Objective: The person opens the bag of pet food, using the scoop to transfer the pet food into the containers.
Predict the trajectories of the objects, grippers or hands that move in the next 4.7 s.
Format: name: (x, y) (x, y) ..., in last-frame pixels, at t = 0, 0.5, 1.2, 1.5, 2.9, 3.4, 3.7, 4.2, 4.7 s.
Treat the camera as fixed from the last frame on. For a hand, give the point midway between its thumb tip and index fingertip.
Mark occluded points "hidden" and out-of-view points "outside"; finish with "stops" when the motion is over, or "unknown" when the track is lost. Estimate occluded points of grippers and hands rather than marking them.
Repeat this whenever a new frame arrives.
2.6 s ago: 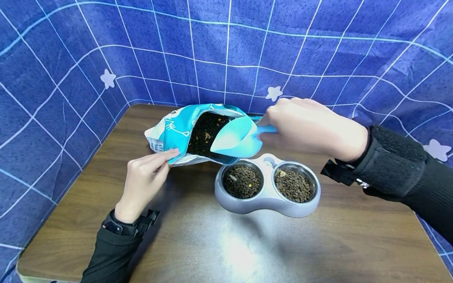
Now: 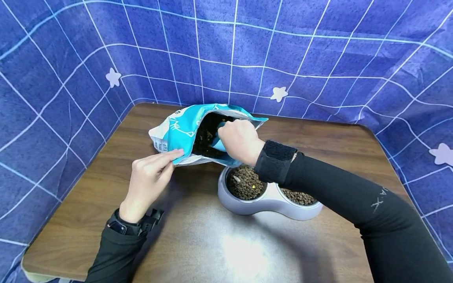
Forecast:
light blue plastic scoop: (219, 141) (217, 138) (212, 133) (211, 131) (217, 132) (223, 134) (228, 134) (233, 135) (236, 137)
right hand: (225, 139) (222, 141) (220, 140) (218, 137) (228, 142) (238, 146) (246, 146) (248, 147) (256, 152)

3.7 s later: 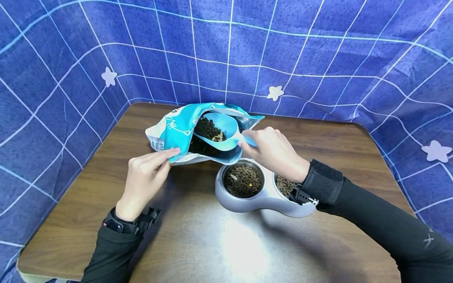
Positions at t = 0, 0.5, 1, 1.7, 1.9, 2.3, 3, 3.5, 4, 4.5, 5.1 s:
light blue plastic scoop: (224, 133) (229, 134) (232, 136) (237, 137) (239, 137) (245, 139) (260, 140) (292, 144) (317, 149) (331, 166) (330, 177)
right hand: (242, 145) (244, 145) (252, 150) (257, 152) (259, 153) (264, 154) (282, 157) (316, 160) (341, 164) (355, 177) (349, 182)

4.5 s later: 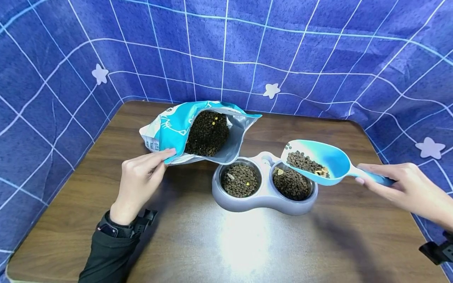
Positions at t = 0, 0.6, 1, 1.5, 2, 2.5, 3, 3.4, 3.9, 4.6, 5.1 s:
light blue plastic scoop: (328, 164) (327, 176) (327, 178) (329, 178) (332, 176) (333, 175) (332, 174) (328, 170) (311, 163) (284, 164) (270, 165)
right hand: (353, 176) (346, 181) (343, 181) (344, 180) (349, 181) (351, 179) (348, 178) (350, 174) (330, 165) (303, 166) (288, 168)

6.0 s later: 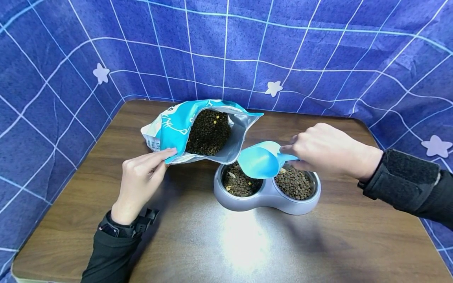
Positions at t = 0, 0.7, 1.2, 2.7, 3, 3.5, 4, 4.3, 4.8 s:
light blue plastic scoop: (265, 160) (289, 153) (320, 148) (339, 151) (335, 153) (326, 158) stops
right hand: (286, 161) (305, 154) (344, 155) (351, 166) (346, 170) (336, 175) (332, 180) (328, 180) (327, 179)

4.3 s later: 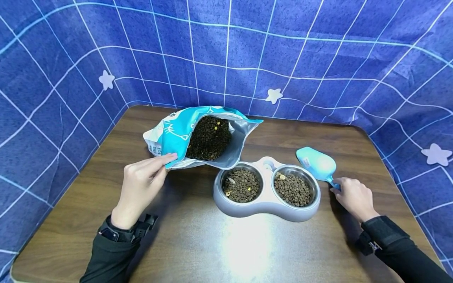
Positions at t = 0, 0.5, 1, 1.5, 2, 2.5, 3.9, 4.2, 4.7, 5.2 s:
left hand: (164, 159) (165, 159) (170, 161) (184, 160) (182, 158) (176, 157) (203, 142) (201, 140) (205, 140) (208, 142)
right hand: (328, 186) (326, 185) (305, 141) (245, 128) (246, 126) (252, 118) (230, 132) (219, 138) stops

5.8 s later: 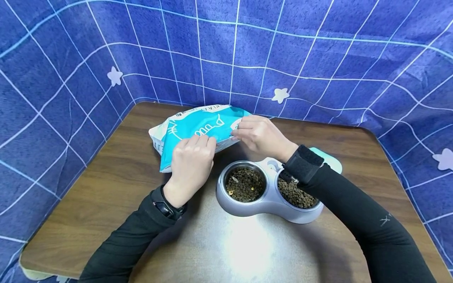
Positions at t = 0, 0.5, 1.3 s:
left hand: (203, 144) (196, 152) (184, 155)
right hand: (228, 136) (240, 134) (251, 129)

